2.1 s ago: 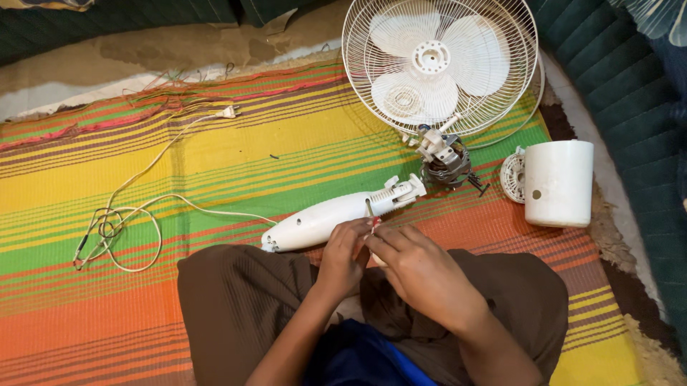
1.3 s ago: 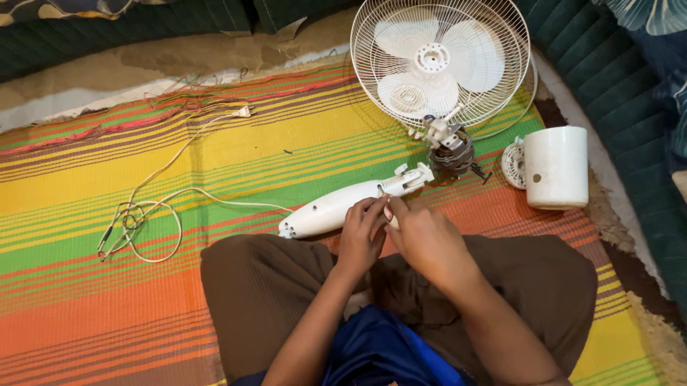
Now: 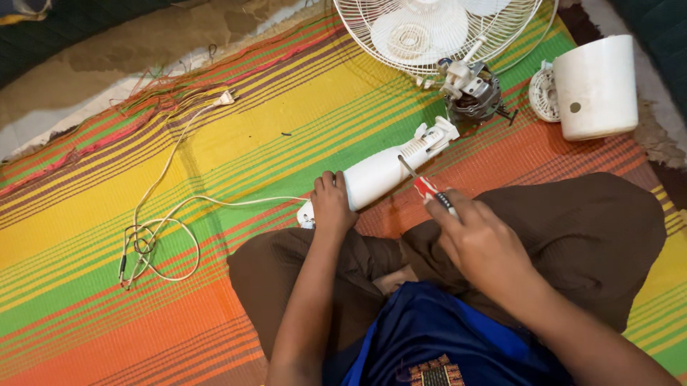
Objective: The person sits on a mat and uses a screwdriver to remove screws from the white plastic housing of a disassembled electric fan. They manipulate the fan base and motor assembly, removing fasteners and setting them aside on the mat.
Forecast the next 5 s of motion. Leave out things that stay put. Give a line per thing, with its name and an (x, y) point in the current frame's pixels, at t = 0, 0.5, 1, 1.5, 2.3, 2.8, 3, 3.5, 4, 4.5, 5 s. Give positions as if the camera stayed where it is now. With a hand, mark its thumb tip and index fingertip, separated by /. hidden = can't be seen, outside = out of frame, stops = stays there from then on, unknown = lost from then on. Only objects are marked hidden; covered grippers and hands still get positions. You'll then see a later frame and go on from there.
right hand: (445, 233)/(435, 202) (429, 217)/(441, 190) (443, 231)/(430, 217) (433, 220)/(443, 195) (432, 225)/(439, 196) (427, 235)/(428, 211) (433, 224)/(446, 203) (434, 240)/(430, 231) (436, 232)/(444, 211) (430, 236)/(437, 209) (441, 242)/(434, 229)

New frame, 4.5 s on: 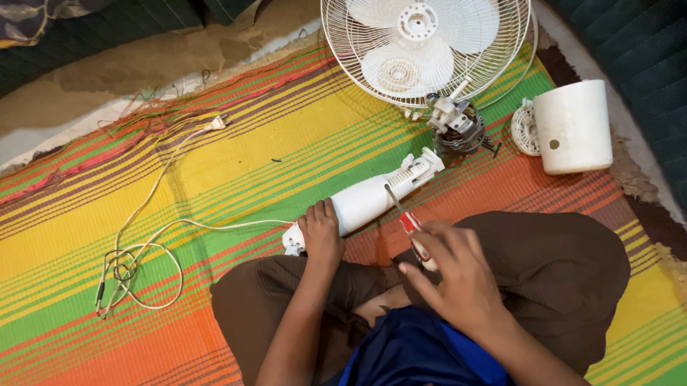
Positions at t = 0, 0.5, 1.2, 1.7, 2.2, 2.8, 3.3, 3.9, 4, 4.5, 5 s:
screwdriver with stars-and-stripes handle: (410, 224) (413, 227) (414, 226) (413, 223) (413, 230) (431, 225) (425, 235) (435, 240) (439, 235) (465, 237) (408, 215)
left hand: (329, 233)/(327, 200) (328, 232)/(329, 201) (328, 233)/(328, 199) (329, 233)/(328, 199) (331, 234)/(328, 200) (332, 234)/(328, 200) (337, 240)/(324, 203) (315, 244)/(304, 212) (312, 242)/(302, 209) (317, 245)/(305, 211) (322, 244)/(310, 210)
right hand: (413, 264)/(418, 238) (425, 268)/(417, 256) (423, 264)/(424, 239) (420, 265)/(421, 241) (426, 276)/(416, 274) (449, 257)/(449, 238) (447, 265)/(450, 245) (463, 245)/(475, 221) (471, 243)/(484, 219) (505, 192)/(488, 194) (419, 168)/(415, 177)

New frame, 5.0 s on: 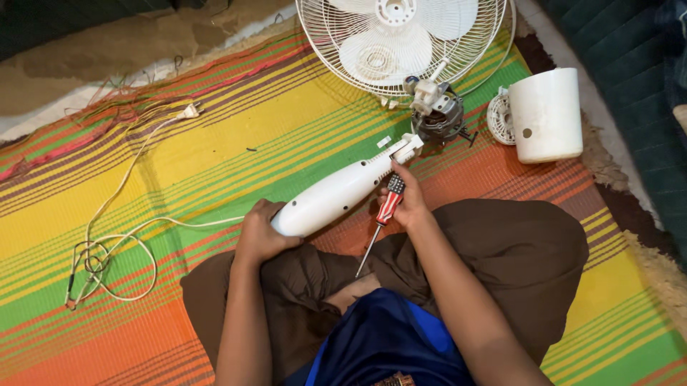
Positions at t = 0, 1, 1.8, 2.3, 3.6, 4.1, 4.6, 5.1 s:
screwdriver with stars-and-stripes handle: (385, 211) (399, 182) (412, 183) (437, 188) (391, 211) (392, 208) (386, 216) (389, 229)
long white plastic fan stand housing with power cord: (336, 193) (363, 160) (365, 165) (365, 168) (364, 166) (363, 169) (370, 170) (369, 173)
left hand: (297, 240)/(285, 206) (319, 204)/(305, 170) (328, 206)/(313, 173) (330, 208)/(313, 175) (332, 212)/(313, 175) (332, 214)/(314, 176) (346, 216)/(328, 181) (384, 222)/(392, 206)
right hand: (396, 164)/(392, 173) (427, 139)/(418, 142) (430, 137)/(431, 145) (476, 162)/(475, 167) (381, 225)/(389, 219) (387, 224)/(397, 207) (384, 241)/(389, 212) (383, 254)/(394, 220)

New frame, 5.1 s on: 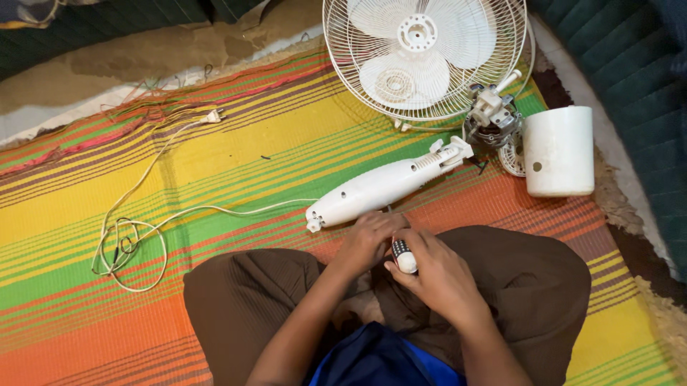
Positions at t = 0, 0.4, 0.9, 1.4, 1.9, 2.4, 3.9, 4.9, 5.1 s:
left hand: (394, 236)/(402, 220) (389, 235)/(398, 221) (391, 235)/(399, 222) (387, 241)/(401, 222) (387, 233)/(395, 221) (359, 229)/(350, 192) (347, 223)/(336, 190) stops
right hand: (389, 266)/(402, 234) (390, 267)/(401, 241) (396, 270)/(400, 241) (400, 276)/(392, 254) (393, 264)/(411, 243) (400, 277)/(396, 260) (398, 269)/(394, 241) (394, 261)/(414, 238) (390, 260)/(409, 235)

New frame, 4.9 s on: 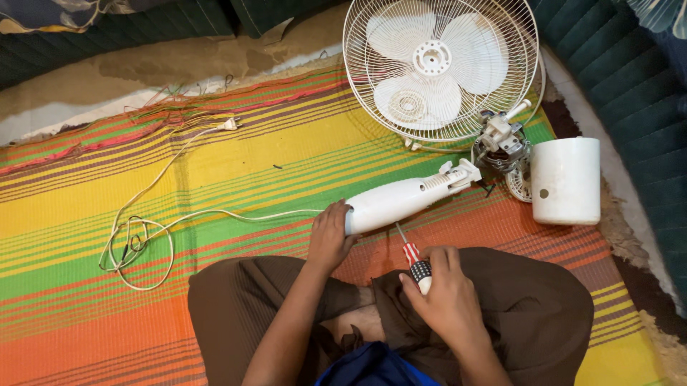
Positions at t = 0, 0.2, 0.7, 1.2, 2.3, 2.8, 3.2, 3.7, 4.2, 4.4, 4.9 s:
screwdriver with stars-and-stripes handle: (412, 254) (410, 255) (408, 255) (410, 255) (407, 254) (411, 252) (409, 243) (407, 241) (409, 230) (407, 236) (402, 225)
left hand: (357, 238)/(347, 206) (358, 237)/(348, 206) (357, 238)/(349, 207) (357, 238)/(348, 208) (402, 252)/(408, 240) (376, 238)/(372, 213) (355, 237)/(340, 199) (354, 235)/(342, 199) (369, 233)/(353, 198) (390, 242)/(385, 211) (388, 233)/(390, 212)
right hand: (404, 277)/(425, 256) (401, 276)/(420, 253) (400, 276)/(415, 258) (403, 276)/(418, 258) (400, 282)/(413, 255) (417, 286)/(410, 262) (413, 267)/(420, 244) (393, 257)/(405, 249) (399, 252)/(411, 230) (399, 257)/(408, 234) (393, 231)/(397, 218)

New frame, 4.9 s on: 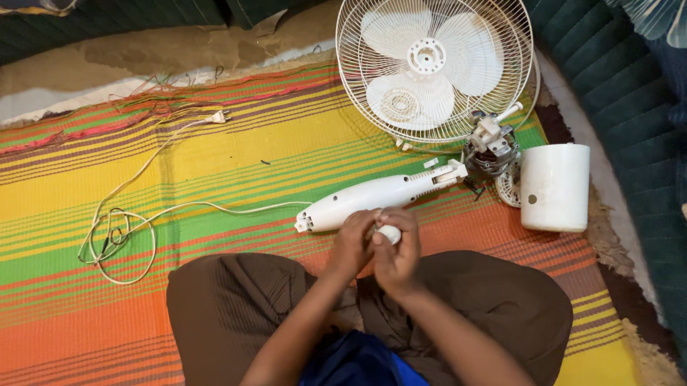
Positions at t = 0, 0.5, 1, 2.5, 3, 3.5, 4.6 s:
screwdriver with stars-and-stripes handle: (386, 227) (382, 230) (381, 210) (384, 214) (389, 219) (383, 237) (386, 235)
left hand: (373, 233)/(376, 213) (374, 232)/(368, 220) (343, 239)/(336, 193) (374, 223)/(378, 206) (345, 230)/(328, 191) stops
right hand: (374, 234)/(380, 221) (383, 234)/(377, 223) (378, 209)/(377, 198) (367, 214)/(375, 205) (384, 230)/(384, 212) (384, 238)/(382, 237) (388, 269)/(390, 243)

